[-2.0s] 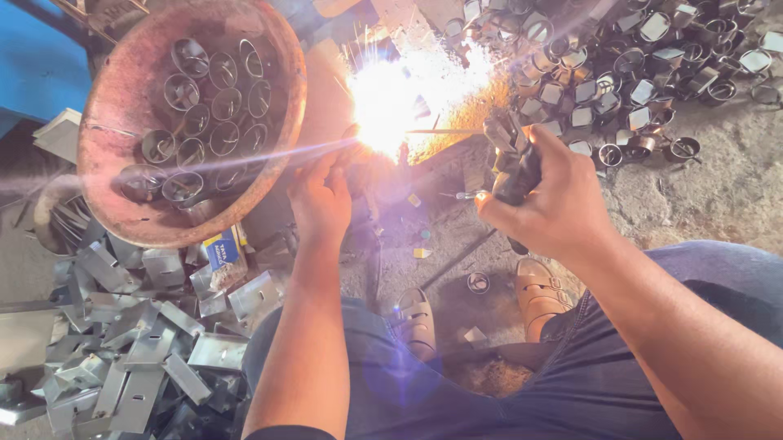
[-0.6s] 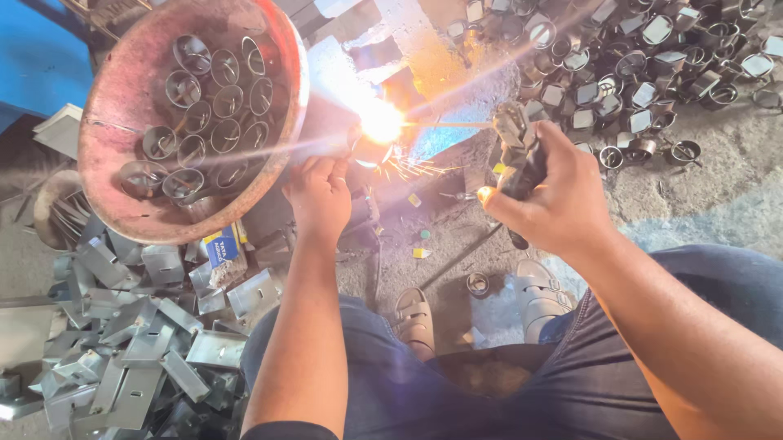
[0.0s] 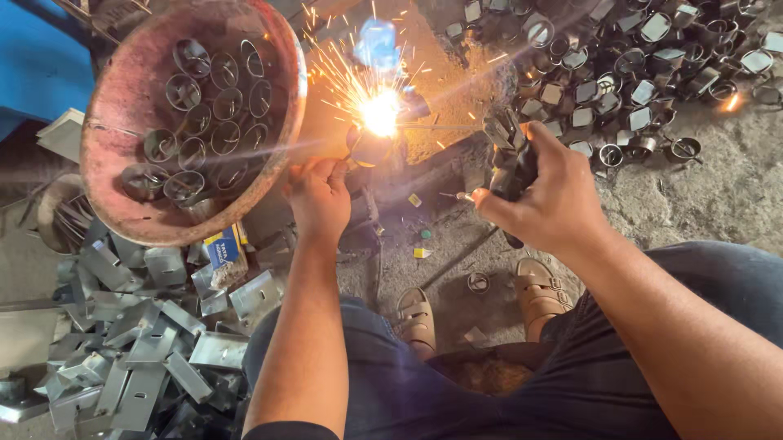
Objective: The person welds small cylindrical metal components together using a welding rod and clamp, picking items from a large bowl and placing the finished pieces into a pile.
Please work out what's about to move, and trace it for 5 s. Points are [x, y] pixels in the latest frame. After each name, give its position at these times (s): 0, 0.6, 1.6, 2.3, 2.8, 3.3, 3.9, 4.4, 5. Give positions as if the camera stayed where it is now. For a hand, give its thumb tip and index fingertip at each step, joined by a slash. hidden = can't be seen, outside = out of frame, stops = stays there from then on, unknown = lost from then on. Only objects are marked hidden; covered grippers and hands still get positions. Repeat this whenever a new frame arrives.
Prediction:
black electrode holder with welding rod: [514, 169] [613, 125] [683, 124] [586, 110] [584, 112] [584, 117] [584, 100] [556, 119] [509, 141]
metal ring with pin: [369, 143] [370, 147] outside hidden hidden hidden hidden hidden hidden
metal ring with pin: [143, 182] [143, 182] [143, 182] [143, 182] [143, 182] [157, 195] [93, 174] [366, 158] [355, 129]
left hand: [344, 166]/[341, 159] [341, 167]/[339, 172] [374, 201]/[363, 179] [145, 199]/[151, 193] [125, 190]/[124, 166] [139, 185]/[141, 173] [90, 186]/[77, 169] [351, 169]/[342, 152] [332, 157]/[329, 145]
right hand: [483, 193]/[509, 157] [645, 71]/[639, 82] [738, 60]/[732, 60] [598, 94]/[597, 95] [583, 110]/[579, 98] [587, 118]/[578, 97] [591, 64]/[593, 66] [557, 73]/[569, 68] [476, 170]/[506, 124]

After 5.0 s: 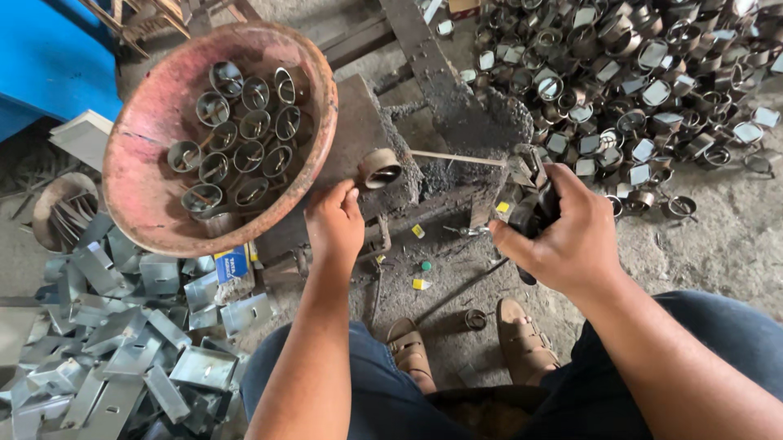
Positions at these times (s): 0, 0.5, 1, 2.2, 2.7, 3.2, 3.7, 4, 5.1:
black electrode holder with welding rod: [531, 202] [521, 211] [530, 207] [523, 215] [522, 214] [531, 214] [522, 214] [521, 217] [625, 175]
metal ring with pin: [379, 169] [379, 170] [379, 171] [378, 178] [379, 171] [382, 170] [382, 170] [383, 172] [439, 142]
left hand: [353, 191]/[351, 181] [355, 195]/[352, 178] [355, 196]/[350, 179] [355, 199]/[356, 178] [356, 199]/[353, 188] [356, 196]/[347, 188] [358, 197]/[351, 189] [358, 195]/[352, 189] [405, 163]/[401, 152]
right hand: [497, 225]/[528, 186] [492, 232]/[514, 187] [503, 222]/[523, 196] [493, 235]/[518, 203] [494, 232]/[515, 202] [500, 229]/[528, 209] [490, 233]/[514, 206] [491, 235]/[515, 210] [648, 135]/[640, 140]

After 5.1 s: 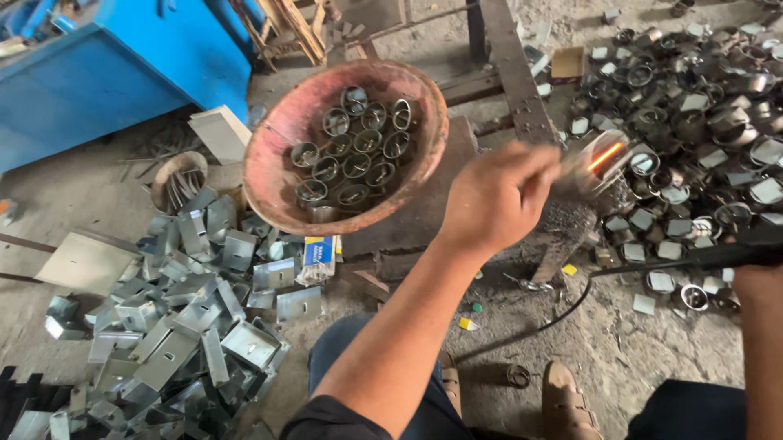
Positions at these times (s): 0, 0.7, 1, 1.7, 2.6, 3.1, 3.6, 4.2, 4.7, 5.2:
black electrode holder with welding rod: [740, 255] [727, 262] [726, 257] [664, 241] [628, 250] [624, 248] [620, 247] [620, 248] [631, 253] [724, 240]
metal ring with pin: [312, 192] [312, 192] [321, 187] [493, 194] [487, 188] [487, 188] [492, 186] [486, 190] stops
left hand: [548, 178]/[543, 169] [322, 181]/[318, 180] [312, 177]/[315, 175] [472, 202]/[464, 192] [457, 205]/[458, 194] [457, 205]/[459, 189] [464, 202]/[470, 187] [459, 206]/[459, 190] [460, 206]/[462, 192] [464, 208]/[452, 205]
right hand: [778, 221]/[766, 225] [763, 225]/[754, 225] [760, 222]/[750, 220] [631, 241]/[661, 223] [597, 256]/[626, 226] [593, 255]/[620, 222] [586, 257]/[617, 226] [591, 259]/[619, 237] [602, 248]/[617, 237] [780, 204]/[752, 216]

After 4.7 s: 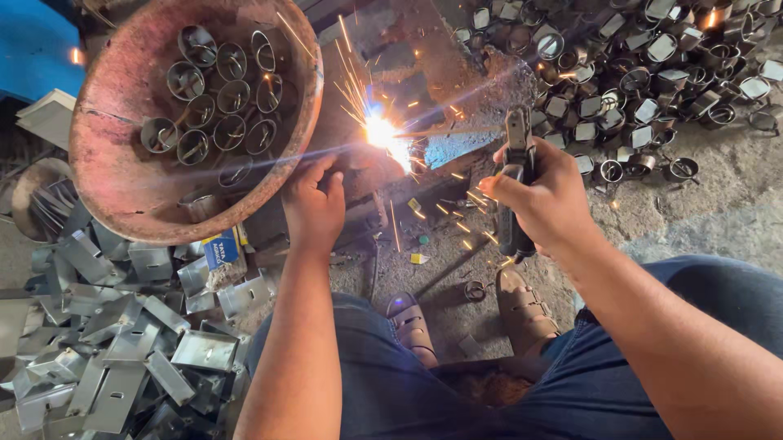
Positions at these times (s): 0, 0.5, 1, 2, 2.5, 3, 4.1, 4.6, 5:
black electrode holder with welding rod: [516, 181] [602, 138] [636, 127] [610, 148] [611, 144] [557, 139] [500, 169] [504, 160] [498, 164]
metal ring with pin: [363, 149] [361, 149] [346, 247] hidden hidden hidden hidden hidden hidden
metal ring with pin: [159, 134] [159, 134] [159, 134] [161, 164] [126, 122] [368, 137] [366, 139] [367, 130] [365, 132]
left hand: [338, 175]/[334, 157] [344, 174]/[332, 175] [367, 195]/[365, 192] [152, 174]/[148, 181] [126, 150]/[109, 140] [351, 158]/[341, 143] [340, 161]/[343, 145] stops
right hand: [486, 185]/[499, 166] [646, 83]/[624, 102] [691, 72]/[674, 86] [636, 114]/[629, 121] [651, 91]/[639, 99] [521, 147]/[554, 110] [467, 193]/[504, 121] [470, 184]/[503, 121] [468, 190]/[507, 122]

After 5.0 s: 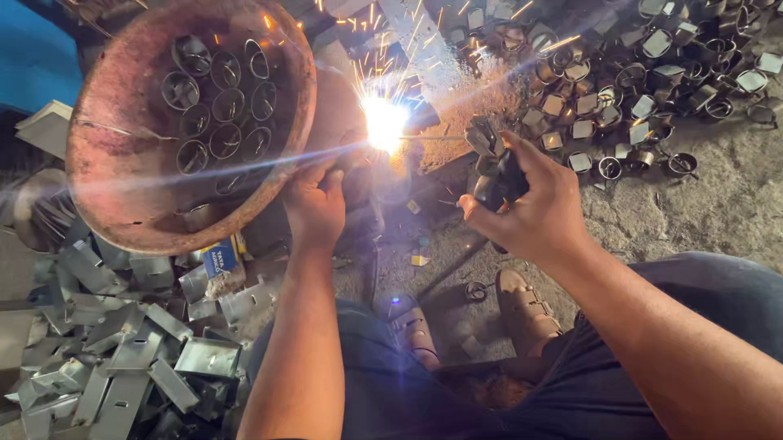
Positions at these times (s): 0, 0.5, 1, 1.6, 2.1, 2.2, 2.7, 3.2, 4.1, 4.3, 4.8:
black electrode holder with welding rod: [497, 176] [498, 175] [581, 148] [635, 132] [638, 146] [634, 148] [623, 143] [578, 146] [510, 169] [506, 172] [503, 169]
metal ring with pin: [362, 144] [362, 149] [364, 148] [359, 166] hidden hidden hidden hidden hidden hidden hidden
metal ring with pin: [258, 60] [258, 60] [258, 60] [258, 60] [258, 60] [258, 60] [251, 81] [354, 157] [372, 141] stops
left hand: [338, 173]/[338, 155] [338, 173]/[339, 158] [347, 174]/[334, 174] [370, 123]/[365, 120] [228, 102]/[222, 89] [237, 105]/[228, 86] [231, 94]/[239, 76] [343, 179]/[322, 175] [348, 167]/[343, 150] [350, 166]/[345, 149] [352, 162]/[351, 150]
right hand: [466, 203]/[504, 134] [467, 201]/[499, 138] [604, 96]/[583, 107] [684, 86]/[668, 99] [682, 105]/[670, 112] [679, 102]/[669, 113] [663, 84]/[643, 98] [588, 104]/[588, 99] [480, 195]/[514, 123] [476, 197]/[511, 124] [471, 197]/[509, 124]

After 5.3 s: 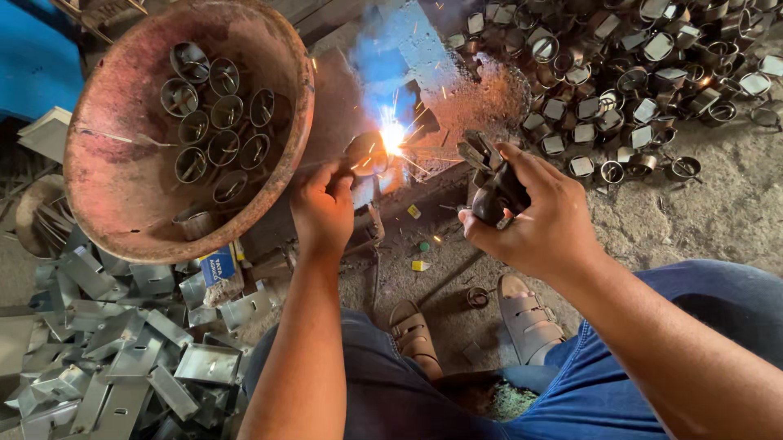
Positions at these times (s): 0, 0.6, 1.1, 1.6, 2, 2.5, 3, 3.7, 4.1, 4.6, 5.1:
black electrode holder with welding rod: [498, 188] [502, 181] [566, 164] [637, 150] [624, 153] [610, 166] [600, 160] [525, 165] [504, 183] [494, 186] [492, 186]
metal ring with pin: [365, 154] [363, 154] [366, 151] [359, 262] hidden hidden hidden hidden hidden hidden hidden
metal ring with pin: [179, 98] [179, 98] [179, 98] [179, 98] [179, 98] [179, 98] [145, 135] [368, 167] [369, 159] stops
left hand: [347, 179]/[342, 164] [346, 179]/[338, 163] [343, 177]/[340, 164] [370, 202]/[363, 203] [265, 81]/[253, 62] [163, 138]/[167, 151] [151, 137]/[155, 136] [354, 184]/[345, 172] [345, 184]/[342, 173] stops
right hand: [467, 218]/[498, 144] [473, 208]/[501, 155] [557, 132]/[567, 114] [688, 85]/[669, 96] [660, 109]/[648, 113] [649, 116]/[636, 121] [634, 111]/[614, 122] [492, 181]/[529, 132] [468, 206]/[504, 137] [463, 211]/[490, 144] [461, 211]/[493, 141]

